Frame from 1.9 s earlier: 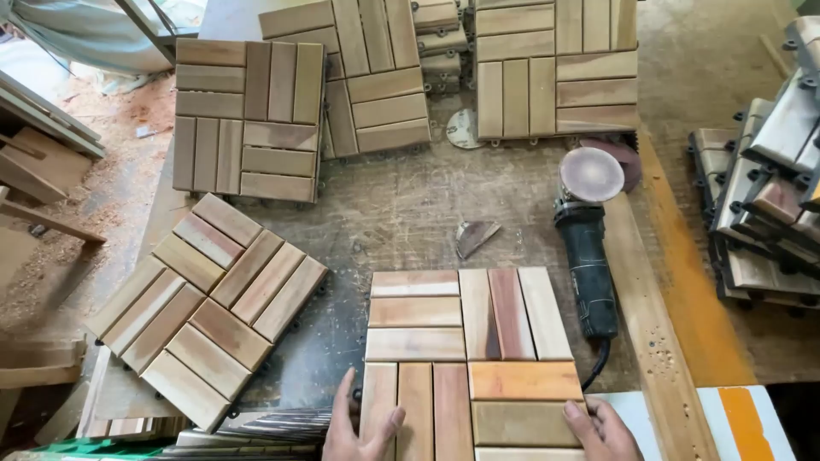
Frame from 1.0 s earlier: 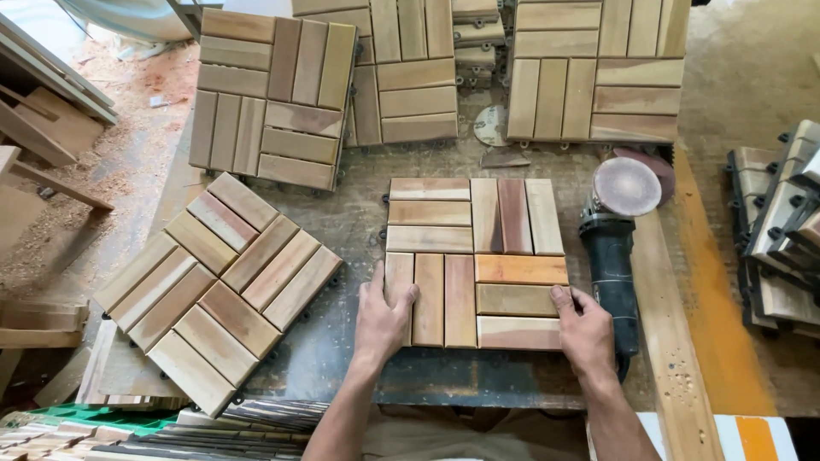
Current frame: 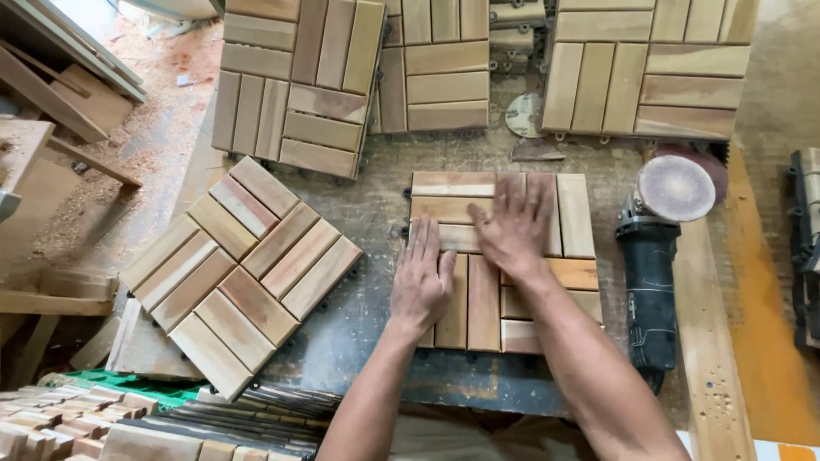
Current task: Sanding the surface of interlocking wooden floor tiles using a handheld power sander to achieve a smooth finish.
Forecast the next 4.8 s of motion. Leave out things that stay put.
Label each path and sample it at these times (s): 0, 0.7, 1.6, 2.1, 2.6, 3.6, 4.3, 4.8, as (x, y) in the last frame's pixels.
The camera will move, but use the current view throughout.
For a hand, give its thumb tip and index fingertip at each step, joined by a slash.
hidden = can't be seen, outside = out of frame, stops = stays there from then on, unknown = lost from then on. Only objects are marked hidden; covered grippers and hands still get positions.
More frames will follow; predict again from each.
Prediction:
wooden deck tile with an orange slat: (501, 257) (499, 260) (496, 262) (486, 270) (486, 270) (486, 270) (489, 261) (482, 258)
corded power sander with green pad: (653, 266) (652, 264) (669, 315) (631, 372) (585, 340) (544, 370) (595, 254) (569, 244)
left hand: (455, 254)/(437, 221) (475, 251)/(433, 209) (432, 282)/(423, 249) (608, 447)/(604, 361) (593, 401)/(558, 343) (559, 345)/(563, 341) (452, 283)/(400, 254) (449, 278)/(402, 250)
right hand: (468, 206)/(502, 173) (626, 285)/(685, 260) (647, 318)/(659, 286) (680, 370)/(619, 300) (605, 283)/(645, 261) (578, 310)/(609, 286) (566, 196)/(631, 187) (549, 190)/(610, 178)

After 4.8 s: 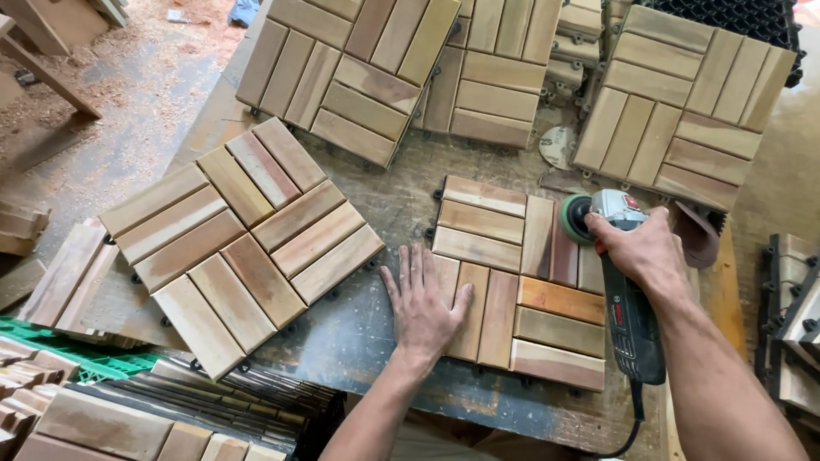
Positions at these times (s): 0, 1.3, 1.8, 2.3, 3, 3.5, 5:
corded power sander with green pad: (627, 279) (519, 238) (496, 224) (537, 237) (594, 260) (642, 282) (617, 315)
left hand: (474, 288)/(430, 251) (460, 275)/(431, 237) stops
right hand: (594, 223)/(646, 224) (471, 193)/(497, 156) (448, 182)/(471, 143) (492, 189)/(517, 152) (561, 206)/(589, 174) (616, 226)/(643, 197) (575, 267)/(599, 227)

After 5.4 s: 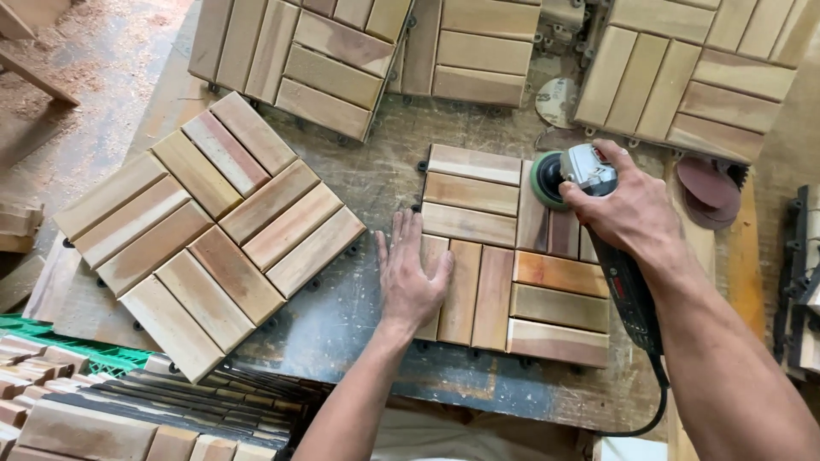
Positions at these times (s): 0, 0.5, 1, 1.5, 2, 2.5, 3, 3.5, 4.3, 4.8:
corded power sander with green pad: (615, 241) (572, 250) (525, 248) (502, 234) (509, 224) (497, 226) (543, 231) (620, 243) (626, 316) (511, 291)
left hand: (449, 255)/(416, 212) (450, 256)/(417, 214) (447, 252)/(399, 209) (428, 255)/(390, 211) (430, 259)/(394, 210) (437, 257)/(398, 210) (464, 216)/(438, 176) (491, 202)/(472, 159) (483, 166)/(489, 146) (436, 128)/(448, 132)
right hand: (567, 184)/(599, 143) (519, 197)/(549, 151) (469, 199)/(494, 150) (441, 192)/(465, 143) (449, 170)/(476, 127) (438, 179)/(461, 132) (489, 177)/(515, 133) (575, 178)/(612, 143) (581, 244)/(621, 207) (457, 239)/(483, 186)

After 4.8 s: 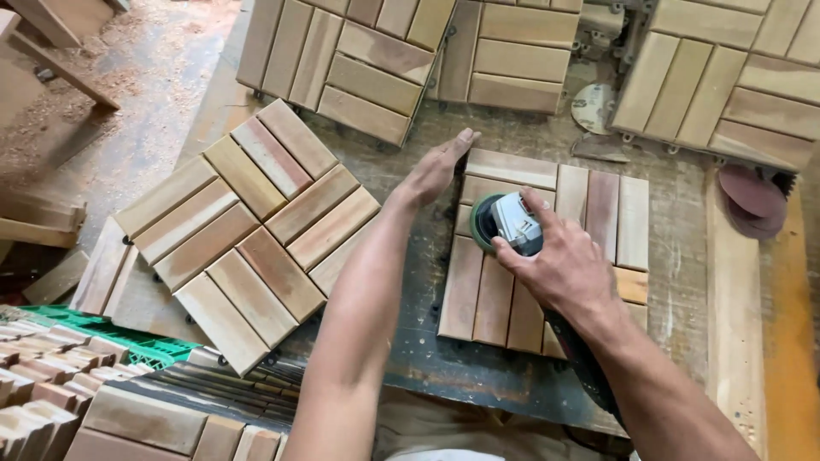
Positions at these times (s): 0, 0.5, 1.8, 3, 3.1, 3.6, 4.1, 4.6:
corded power sander with green pad: (551, 295) (546, 327) (607, 398) (583, 294) (599, 290) (719, 370) (646, 415) (703, 443)
left hand: (474, 134)/(483, 137) (442, 133)/(475, 141) (486, 162)/(478, 139) (462, 149)/(482, 140) (481, 161)/(483, 145) (535, 303)/(518, 235) (525, 337)/(496, 279) (500, 319)/(490, 269)
right hand: (497, 243)/(523, 191) (485, 293)/(503, 231) (545, 373)/(558, 293) (525, 254)/(546, 196) (547, 244)/(569, 192) (676, 299)/(717, 255) (580, 363)/(610, 296) (652, 388)/(692, 327)

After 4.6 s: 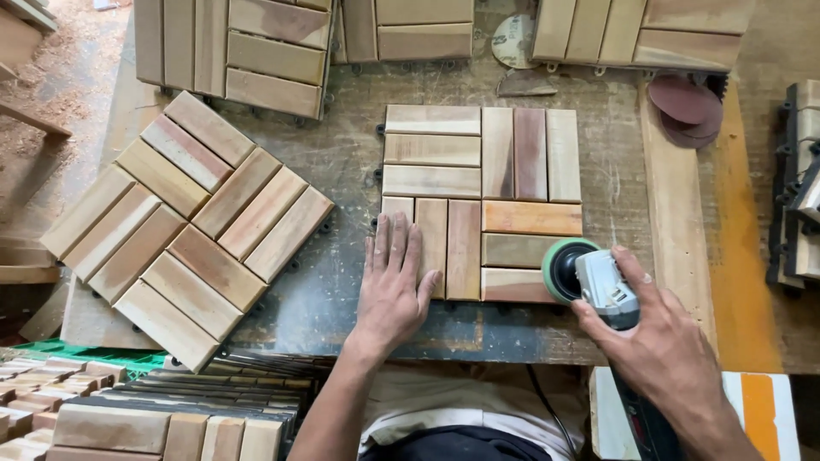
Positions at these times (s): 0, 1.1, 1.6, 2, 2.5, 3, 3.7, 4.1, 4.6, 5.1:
wooden deck tile with an orange slat: (482, 200) (562, 208) (565, 207) (564, 208) (568, 207) (566, 208) (565, 208) stops
corded power sander with green pad: (630, 355) (691, 365) (662, 349) (691, 358) (675, 391) (713, 335) (661, 275) (684, 262) (608, 248) (558, 221)
left hand: (437, 272)/(416, 224) (529, 264)/(475, 203) (516, 254)/(479, 204) (500, 277)/(480, 217) (500, 275)/(484, 219) (501, 277)/(482, 220) (501, 277)/(481, 221) (501, 275)/(480, 219) (504, 276)/(467, 220) (503, 276)/(461, 221)
right hand: (579, 312)/(616, 245) (650, 298)/(688, 255) (613, 293)/(657, 239) (648, 291)/(692, 247) (624, 342)/(669, 287) (678, 262)/(717, 223) (619, 208)/(662, 167) (654, 189)/(702, 154) (562, 190)/(597, 146) (506, 165)/(536, 120)

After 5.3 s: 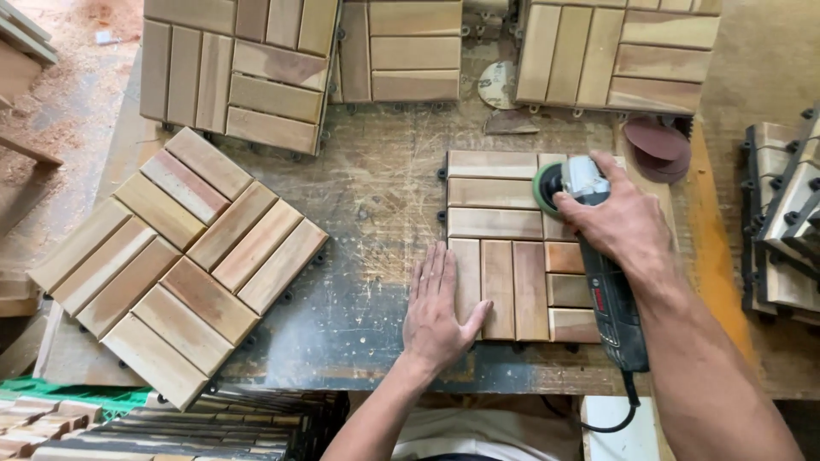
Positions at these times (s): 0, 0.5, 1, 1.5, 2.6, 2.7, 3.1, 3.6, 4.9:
corded power sander with green pad: (605, 256) (708, 239) (668, 250) (565, 223) (632, 228) (605, 222) (527, 216) (576, 220) (520, 245)
left hand: (492, 305)/(453, 253) (500, 300)/(463, 245) (499, 300)/(466, 245) (497, 298)/(468, 246) (494, 298)/(467, 247) (493, 297)/(468, 248) (491, 296)/(467, 250) (506, 284)/(468, 232) (444, 208)/(413, 174)
right hand: (560, 200)/(593, 158) (720, 167)/(711, 173) (634, 190)/(638, 217) (517, 168)/(594, 154) (591, 164)/(681, 160) (564, 162)/(642, 156) (474, 162)/(542, 148) (531, 165)/(603, 152) (470, 199)/(534, 177)

